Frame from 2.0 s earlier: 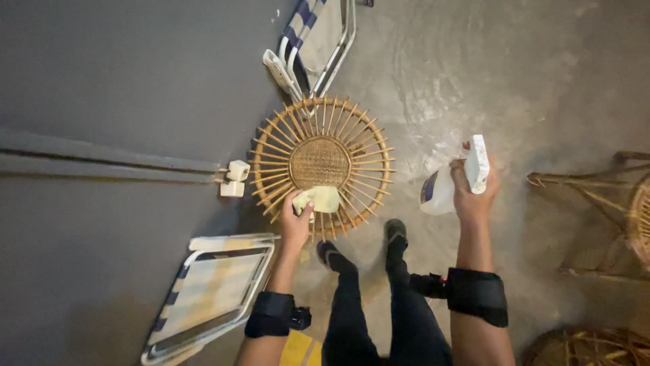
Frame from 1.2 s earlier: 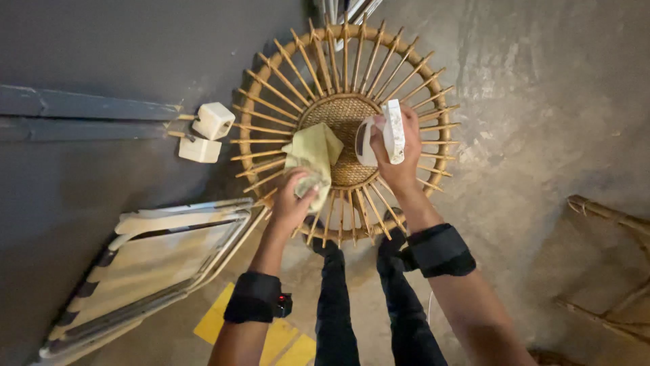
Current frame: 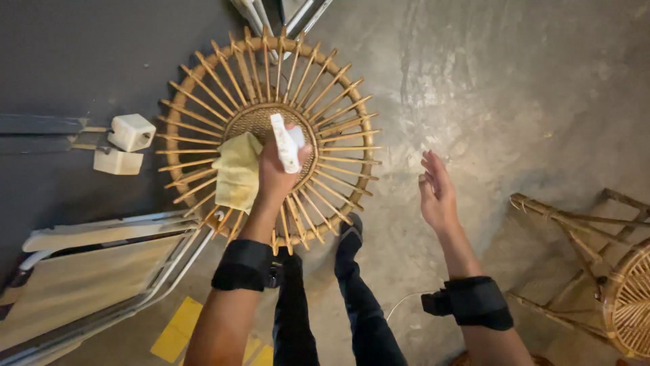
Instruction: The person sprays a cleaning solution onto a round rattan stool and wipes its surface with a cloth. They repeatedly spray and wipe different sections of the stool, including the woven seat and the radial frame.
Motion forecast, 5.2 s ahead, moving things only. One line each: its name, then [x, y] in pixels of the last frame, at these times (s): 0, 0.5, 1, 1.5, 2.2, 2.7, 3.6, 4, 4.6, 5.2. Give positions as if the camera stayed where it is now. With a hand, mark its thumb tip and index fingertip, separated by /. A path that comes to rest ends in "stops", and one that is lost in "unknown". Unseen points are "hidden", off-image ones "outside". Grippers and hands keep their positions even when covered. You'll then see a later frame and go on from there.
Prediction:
white spray bottle: [287, 143] [240, 202] [185, 254] [181, 280] [147, 328] [184, 308] [184, 288] [188, 280] [191, 297] [262, 292]
pale yellow cloth: [238, 171] [238, 171] [228, 190] [261, 225] outside outside outside outside outside outside
left hand: [308, 151]/[283, 124] [251, 198]/[241, 186] [197, 248]/[177, 236] [190, 268]/[176, 246] [173, 299]/[162, 268] [205, 282]/[200, 264] [213, 265]/[210, 254] [219, 260]/[217, 235] [224, 281]/[229, 261] [289, 269]/[289, 251]
right hand: [423, 178]/[430, 154] [393, 170]/[395, 153] [262, 195]/[251, 155] [289, 220]/[293, 197] [357, 324]/[361, 286] outside/[382, 326] outside/[381, 330] outside/[378, 336] outside/[388, 349] outside/[442, 360]

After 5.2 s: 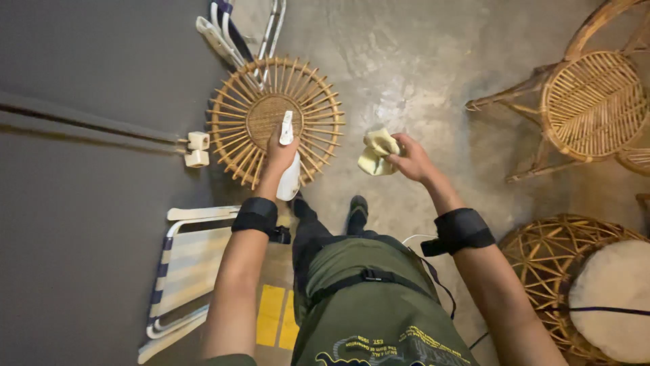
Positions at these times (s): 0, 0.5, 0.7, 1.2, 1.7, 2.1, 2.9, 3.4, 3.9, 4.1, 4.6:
white spray bottle: [288, 159] [306, 194] [307, 198] [304, 168] [302, 201] [298, 219] [253, 241] [240, 229] [250, 194] [252, 185] [254, 173]
pale yellow cloth: [378, 151] [389, 156] [391, 157] [398, 159] [386, 162] [373, 170] [330, 195] [323, 193] [337, 160] [343, 147] [333, 141]
left hand: [295, 137]/[291, 129] [315, 174]/[312, 165] [317, 179]/[314, 174] [308, 147]/[304, 141] [309, 182]/[304, 172] [306, 201]/[302, 194] [255, 219]/[248, 213] [241, 208]/[234, 201] [249, 172]/[242, 166] [250, 164]/[241, 158] [258, 153]/[251, 143]
right hand: [388, 156]/[388, 138] [400, 159]/[396, 141] [401, 161]/[398, 143] [408, 163]/[405, 144] [398, 165]/[392, 149] [382, 174]/[378, 154] [338, 198]/[333, 178] [331, 197]/[327, 178] [347, 164]/[340, 146] [353, 149]/[346, 131] [341, 142]/[337, 126]

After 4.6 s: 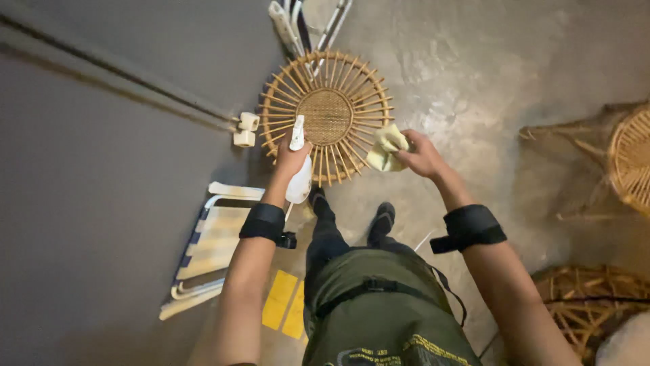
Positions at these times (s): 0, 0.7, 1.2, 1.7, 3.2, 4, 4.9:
white spray bottle: [299, 163] [287, 180] [307, 174] [302, 185] [268, 69] [276, 69] [272, 64]
pale yellow cloth: [388, 148] [382, 151] [389, 157] [385, 154] [299, 41] [304, 66] [310, 42]
left hand: [308, 144]/[303, 132] [296, 163]/[292, 156] [317, 158]/[314, 153] [310, 172]/[307, 164] [274, 67]/[266, 59] [284, 65]/[275, 61] [280, 59]/[272, 54]
right hand: [396, 151]/[395, 135] [392, 156]/[392, 138] [397, 163]/[398, 146] [394, 160]/[395, 143] [309, 46]/[301, 29] [307, 69]/[300, 62] [313, 46]/[307, 38]

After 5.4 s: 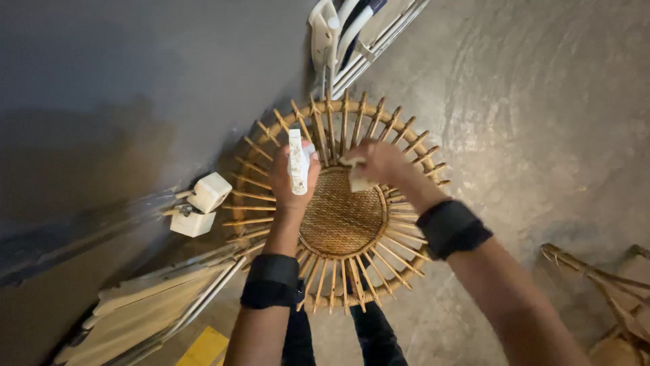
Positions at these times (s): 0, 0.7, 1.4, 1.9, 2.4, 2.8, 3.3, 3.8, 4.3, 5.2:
white spray bottle: [300, 161] [303, 161] [304, 161] [308, 162] [311, 161] [305, 163] [307, 163] [310, 161] [347, 172] [352, 184]
pale yellow cloth: [357, 175] [344, 152] [371, 118] [373, 125] [370, 163] [395, 116] [385, 143] [375, 186] [437, 156] [397, 202]
left hand: [315, 154]/[302, 145] [317, 153]/[304, 145] [319, 152]/[307, 143] [324, 153]/[312, 143] [328, 155]/[317, 143] [323, 155]/[314, 144] [324, 155]/[314, 142] [329, 158]/[322, 146] [367, 169]/[360, 159] [371, 182]/[363, 168]
right hand: [358, 168]/[348, 157] [345, 152]/[338, 137] [375, 132]/[373, 110] [362, 139]/[360, 120] [361, 171]/[355, 154] [400, 123]/[400, 104] [379, 153]/[376, 138] [377, 187]/[370, 170] [441, 160]/[445, 143] [390, 210]/[392, 194]

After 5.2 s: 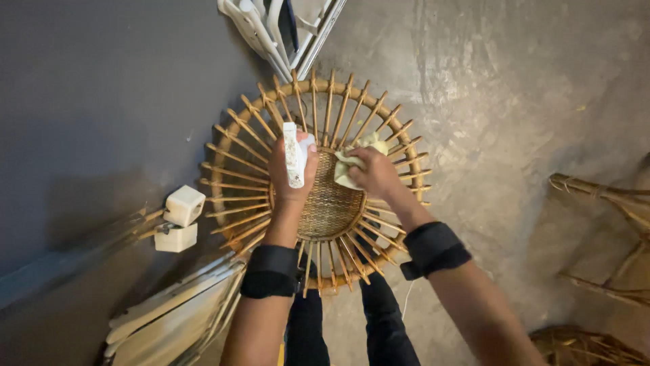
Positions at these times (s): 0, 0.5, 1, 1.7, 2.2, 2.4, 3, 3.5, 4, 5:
white spray bottle: [296, 155] [298, 155] [297, 157] [296, 156] [299, 156] [298, 156] [299, 184] [297, 194] [310, 194] [315, 210]
pale yellow cloth: [356, 160] [383, 102] [383, 125] [424, 100] [377, 136] [359, 161] [406, 158] [390, 166] [376, 186] [390, 178]
left hand: [314, 147]/[302, 135] [315, 147]/[303, 137] [315, 148]/[304, 139] [316, 148]/[305, 138] [317, 148]/[306, 138] [317, 149]/[306, 139] [317, 181]/[309, 171] [314, 188]/[305, 175] [327, 189]/[317, 177] [333, 201]/[322, 190]
right hand: [351, 170]/[350, 153] [382, 113]/[383, 95] [370, 140]/[367, 125] [426, 111]/[436, 89] [362, 148]/[361, 132] [349, 167]/[347, 151] [407, 167]/[414, 147] [371, 179]/[372, 159] [360, 200]/[364, 184] [372, 189]/[372, 172]

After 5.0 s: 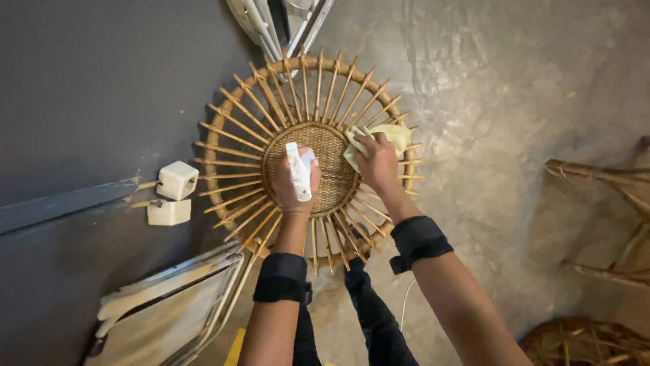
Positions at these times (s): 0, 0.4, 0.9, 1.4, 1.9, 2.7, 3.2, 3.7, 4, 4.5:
white spray bottle: [300, 171] [297, 172] [295, 172] [291, 173] [294, 168] [296, 165] [276, 188] [279, 207] [280, 205] [277, 210]
pale yellow cloth: [375, 142] [359, 172] [405, 149] [381, 169] [395, 129] [387, 152] [411, 163] [390, 185] [360, 207] [377, 188]
left hand: [317, 161]/[305, 151] [314, 163]/[300, 152] [312, 165]/[297, 153] [308, 166]/[293, 154] [311, 161]/[298, 149] [315, 158]/[300, 147] [296, 186]/[286, 171] [294, 205]/[286, 193] [294, 204]/[286, 194] [293, 210]/[283, 198]
right hand: [357, 155]/[357, 137] [358, 183]/[353, 164] [400, 164]/[406, 145] [357, 178]/[360, 159] [391, 148]/[392, 126] [367, 167]/[366, 147] [411, 174]/[418, 154] [374, 192]/[380, 176] [339, 210]/[344, 192] [372, 202]/[376, 184]

